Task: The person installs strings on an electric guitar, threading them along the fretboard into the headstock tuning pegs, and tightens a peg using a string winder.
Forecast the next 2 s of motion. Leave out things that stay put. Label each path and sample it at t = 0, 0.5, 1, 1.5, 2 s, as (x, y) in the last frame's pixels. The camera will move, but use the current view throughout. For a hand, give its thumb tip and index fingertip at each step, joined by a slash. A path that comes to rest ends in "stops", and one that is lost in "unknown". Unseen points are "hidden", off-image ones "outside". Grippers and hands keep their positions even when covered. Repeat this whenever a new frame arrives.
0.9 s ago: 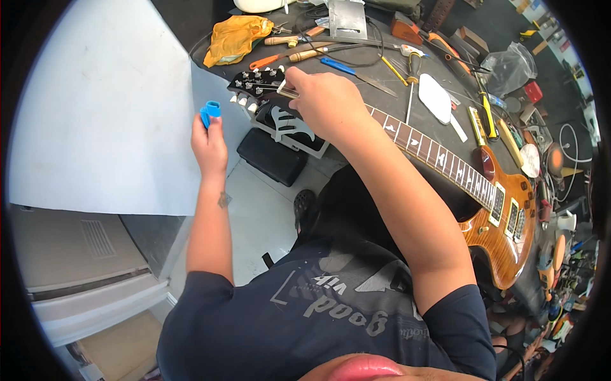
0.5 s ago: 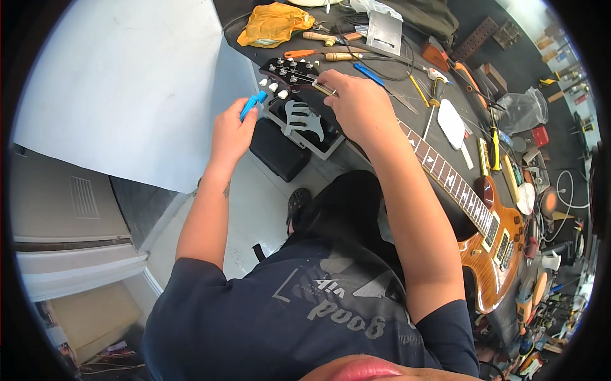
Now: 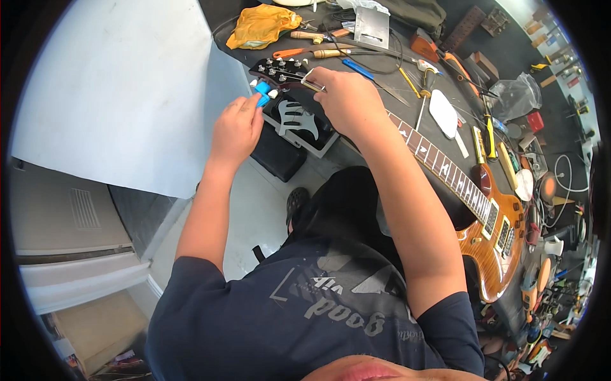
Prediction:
blue string winder: (263, 92) (260, 91) (259, 88) (238, 88) (243, 88)
left hand: (259, 106)/(257, 93) (254, 96)/(255, 101) (249, 93)/(250, 100) (235, 96)/(235, 104) (243, 97)/(247, 105)
right hand: (320, 94)/(317, 80) (320, 94)/(315, 79) (320, 95)/(332, 84) (316, 100)/(318, 91) (316, 99)/(316, 92)

